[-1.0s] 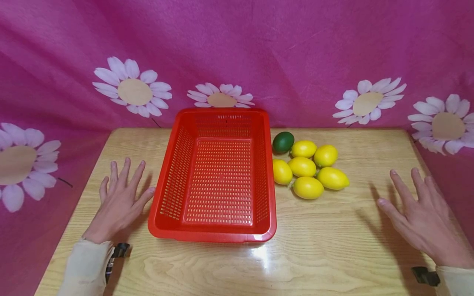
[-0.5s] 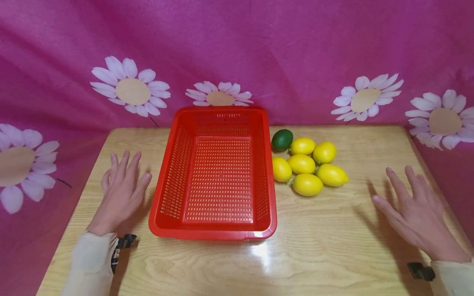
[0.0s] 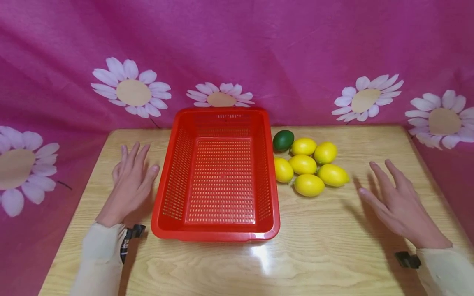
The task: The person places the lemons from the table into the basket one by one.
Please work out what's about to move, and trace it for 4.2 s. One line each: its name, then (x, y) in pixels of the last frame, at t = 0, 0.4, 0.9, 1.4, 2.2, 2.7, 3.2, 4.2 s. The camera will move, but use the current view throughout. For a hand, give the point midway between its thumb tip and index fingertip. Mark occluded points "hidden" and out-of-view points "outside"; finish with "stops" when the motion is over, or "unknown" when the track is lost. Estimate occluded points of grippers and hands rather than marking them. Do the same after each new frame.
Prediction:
left hand: (160, 155) (170, 151) (180, 155) (185, 158) (181, 162) stops
right hand: (365, 175) (345, 173) (335, 172) (329, 172) (324, 176) (325, 178) (325, 177) (322, 179)

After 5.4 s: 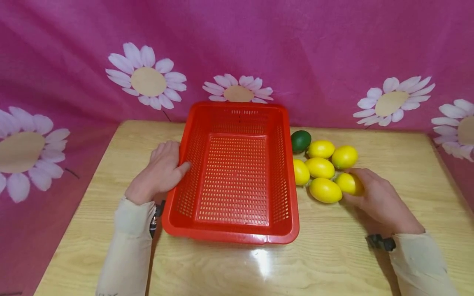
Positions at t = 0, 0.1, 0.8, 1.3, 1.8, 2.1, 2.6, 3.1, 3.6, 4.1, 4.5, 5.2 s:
yellow lemon: (350, 184) (350, 184) (350, 185) (350, 185) (351, 183) (352, 182) (353, 179) (351, 175) (341, 173) (330, 172) (317, 171) (290, 176)
right hand: (341, 183) (341, 183) (339, 184) (338, 185) (340, 183) (343, 182) (344, 179) (341, 174) (330, 173) (321, 172) (309, 171) (282, 175)

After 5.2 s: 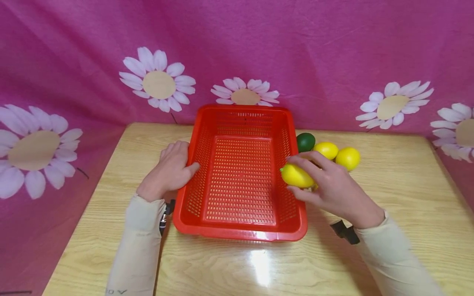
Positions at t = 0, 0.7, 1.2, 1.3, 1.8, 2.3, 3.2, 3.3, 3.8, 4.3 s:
yellow lemon: (298, 175) (274, 188) (261, 194) (260, 195) (256, 193) (255, 203) (258, 211) stops
right hand: (290, 174) (265, 189) (254, 195) (253, 196) (250, 196) (251, 205) (255, 212) (256, 213) (255, 213) (249, 207)

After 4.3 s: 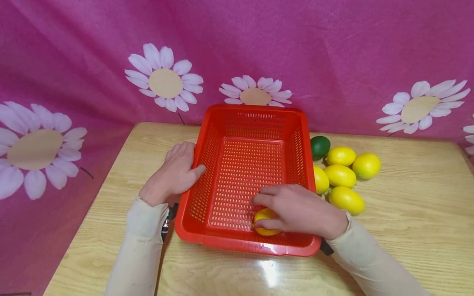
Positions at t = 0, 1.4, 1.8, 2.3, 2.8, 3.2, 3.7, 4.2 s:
right hand: (257, 215) (310, 166) (314, 162) (318, 161) (318, 163) (316, 167) (310, 171) (305, 173)

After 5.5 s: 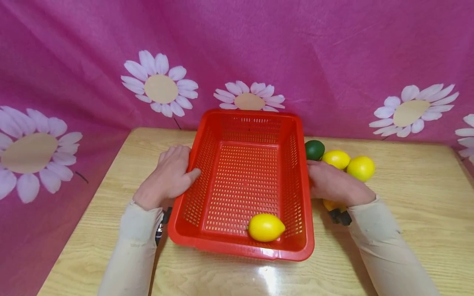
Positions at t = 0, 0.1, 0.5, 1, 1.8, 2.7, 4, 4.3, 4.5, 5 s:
yellow lemon: hidden hidden hidden hidden hidden hidden (314, 175) (316, 174) (319, 172) (324, 170)
right hand: (294, 186) (293, 187) (293, 188) (291, 189) (289, 188) (290, 187) (300, 178) (304, 175) (306, 174) (312, 173)

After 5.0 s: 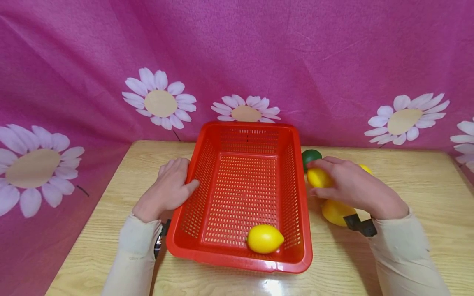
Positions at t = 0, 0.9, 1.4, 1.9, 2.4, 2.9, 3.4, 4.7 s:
yellow lemon: (320, 178) (318, 176) (310, 175) (307, 174) (294, 179) (280, 185) (277, 189) (269, 200)
right hand: (309, 181) (304, 179) (297, 178) (295, 177) (282, 182) (270, 188) (268, 192) (262, 203)

